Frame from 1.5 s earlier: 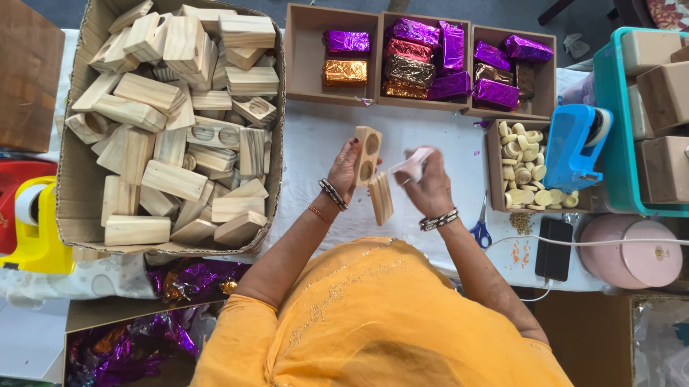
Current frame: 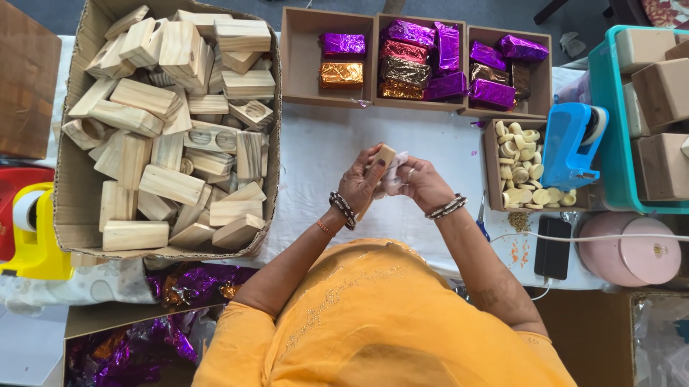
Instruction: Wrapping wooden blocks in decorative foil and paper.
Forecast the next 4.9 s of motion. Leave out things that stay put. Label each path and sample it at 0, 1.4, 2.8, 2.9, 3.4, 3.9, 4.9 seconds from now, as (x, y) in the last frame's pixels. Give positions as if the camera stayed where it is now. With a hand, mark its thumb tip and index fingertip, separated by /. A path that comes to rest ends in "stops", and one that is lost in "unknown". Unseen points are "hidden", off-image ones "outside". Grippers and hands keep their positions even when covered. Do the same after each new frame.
wooden block box with two round holes and swivel lid: (376, 172) (378, 165) (379, 163) (378, 161) (377, 166) (376, 160) (343, 166)
pale pink cloth: (395, 175) (398, 156) (385, 200) (387, 197) (390, 161) (392, 177) (417, 178)
left hand: (381, 163)/(381, 146) (375, 150)/(381, 138) (379, 156)/(384, 137) (379, 153)/(384, 134) (377, 153)/(383, 146) (373, 147)/(382, 135) (327, 147)/(342, 146)
right hand: (398, 166)/(389, 163) (397, 167)/(401, 156) (388, 184)/(377, 182) (391, 182)/(374, 182) (387, 172)/(390, 162) (396, 179)/(386, 171) (416, 183)/(420, 182)

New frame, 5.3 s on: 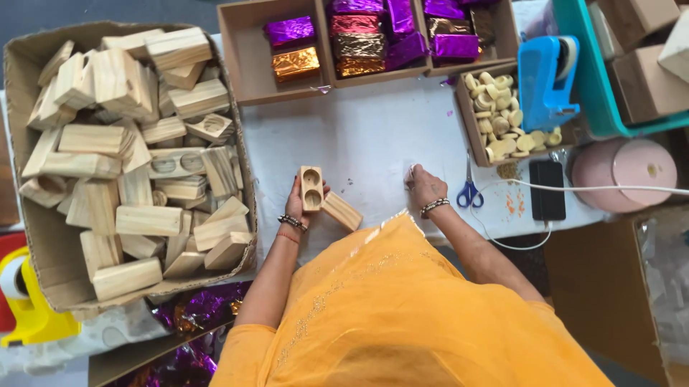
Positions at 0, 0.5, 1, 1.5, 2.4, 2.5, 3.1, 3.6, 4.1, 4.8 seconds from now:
wooden block box with two round holes and swivel lid: (312, 190) (314, 190) (320, 191) (327, 193) (397, 167) (397, 168) (393, 164) (383, 162) (382, 157) (372, 152)
pale pink cloth: (411, 175) (418, 175) (423, 183) stops
small round wooden cup: hidden hidden hidden hidden (402, 151) (402, 154) (389, 150) (379, 148) (379, 145) (365, 136)
small round wooden cup: hidden hidden hidden hidden hidden hidden hidden (496, 77) (389, 172) (374, 162)
left hand: (295, 176)/(315, 174) (297, 176)/(317, 173) (302, 179)/(320, 174) (304, 183)/(317, 173) (377, 150)/(390, 148) (379, 152)/(390, 149) (373, 149)/(386, 146) (362, 148)/(377, 143) (363, 145)/(374, 144) (349, 141)/(360, 137)
right hand: (413, 182)/(416, 175) (414, 183)/(424, 175) (497, 131)/(497, 131) (524, 131)/(520, 111) (408, 158)/(413, 149) (406, 163)/(412, 151) (475, 99)/(479, 92) (491, 93)/(497, 79) (402, 183)/(389, 171) (417, 173)/(423, 179)

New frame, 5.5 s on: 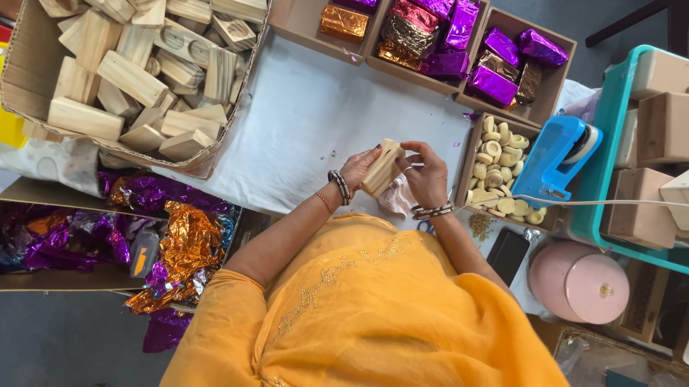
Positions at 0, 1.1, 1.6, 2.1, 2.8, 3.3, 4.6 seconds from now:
wooden block box with two round holes and swivel lid: (382, 168) (356, 135) (352, 139) (347, 150) stops
left hand: (378, 146)/(391, 153) (351, 135)/(336, 136) (341, 148)/(337, 122) (337, 159)/(331, 118) (327, 176)/(317, 149) (285, 193)/(284, 190) (204, 223)/(177, 212)
right hand: (399, 159)/(403, 146) (401, 197)/(406, 182) (400, 197)/(405, 182) (398, 198)/(403, 183) (401, 191)/(408, 176) (422, 183)/(430, 170) (422, 172)/(435, 163)

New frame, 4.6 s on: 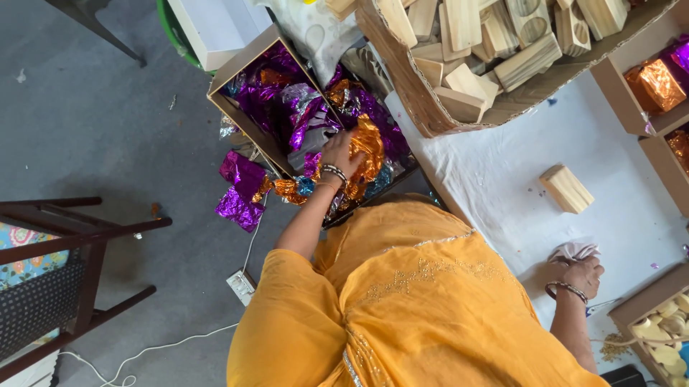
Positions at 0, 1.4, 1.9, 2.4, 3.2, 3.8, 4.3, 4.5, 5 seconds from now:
wooden block box with two round holes and swivel lid: (566, 188) (566, 188) (566, 188) (566, 188) (566, 188) (566, 188) (566, 188) (566, 188) (545, 204)
pale pink cloth: (571, 254) (571, 254) (571, 254) (571, 254) (571, 254) (632, 300) (610, 297) stops
purple and silver foil sheet: hidden (424, 114) (534, 233) (546, 257) (515, 218) (487, 185) (518, 200) (496, 215) (484, 198)
left hand: (361, 153)/(350, 128) (410, 136)/(424, 109) (506, 253)/(517, 255) (557, 244)/(559, 229) (520, 163)/(516, 169) (505, 158)/(502, 165) (530, 169)/(517, 173) (520, 186)/(522, 179) (501, 155)/(485, 163)
right hand: (569, 259)/(590, 261) (592, 225)/(595, 225) (545, 225)/(537, 219) (557, 252)/(560, 244) (545, 269)/(552, 259) (582, 278)/(608, 272) (518, 217)/(531, 207) (529, 218)/(538, 202) (521, 226)/(548, 198)

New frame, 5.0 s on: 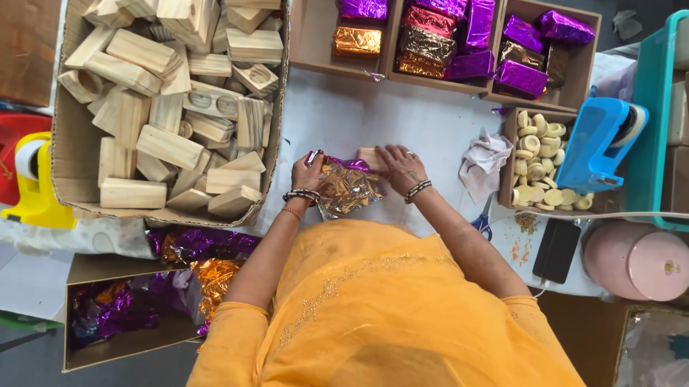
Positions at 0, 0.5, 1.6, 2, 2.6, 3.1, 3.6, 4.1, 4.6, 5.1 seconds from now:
wooden block box with two round holes and swivel lid: (374, 159) (436, 161) (461, 163) (461, 163) (461, 163) (461, 163) (461, 163) (461, 163) (454, 155) (405, 165)
purple and silver foil sheet: (347, 186) (355, 188) (413, 156) (411, 169) (403, 162) (393, 162) (405, 167) (400, 171) (402, 160) (402, 155)
left hand: (323, 152)/(323, 164) (342, 147)/(339, 158) (400, 183)/(406, 172) (385, 191)/(394, 168) (388, 184)/(399, 173) (387, 150)/(393, 128) (388, 187)/(400, 169) (385, 189)/(398, 155) (384, 188)/(395, 156) (387, 189)/(396, 137)
right hand: (385, 179)/(378, 147) (438, 181)/(451, 158) (396, 191)/(396, 178) (405, 167)/(406, 158) (389, 196)/(391, 160) (389, 204)/(392, 161) (393, 204)/(398, 165) (429, 169)/(430, 158) (450, 173)/(468, 150) (410, 176)/(415, 160)

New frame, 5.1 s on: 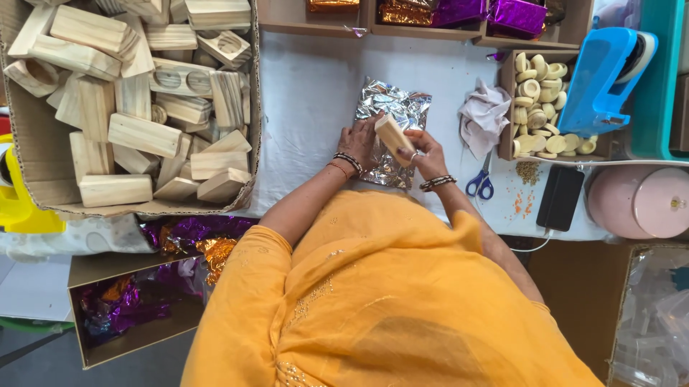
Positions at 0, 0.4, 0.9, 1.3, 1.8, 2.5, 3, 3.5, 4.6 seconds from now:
left hand: (378, 166)/(382, 111) (377, 158)/(383, 122) (378, 151)/(371, 116) (368, 170)/(365, 124) (365, 169)/(367, 128) (361, 138)/(353, 110) (367, 120)/(363, 124) (363, 122)/(361, 121) (364, 161)/(366, 163)
right hand: (400, 151)/(405, 134) (395, 156)/(397, 142) (405, 144)/(412, 130) (407, 140)/(411, 129) (408, 138)/(411, 134) (409, 139)/(412, 133) (413, 140)/(416, 131) (414, 128)/(417, 120) (411, 127)/(412, 122)

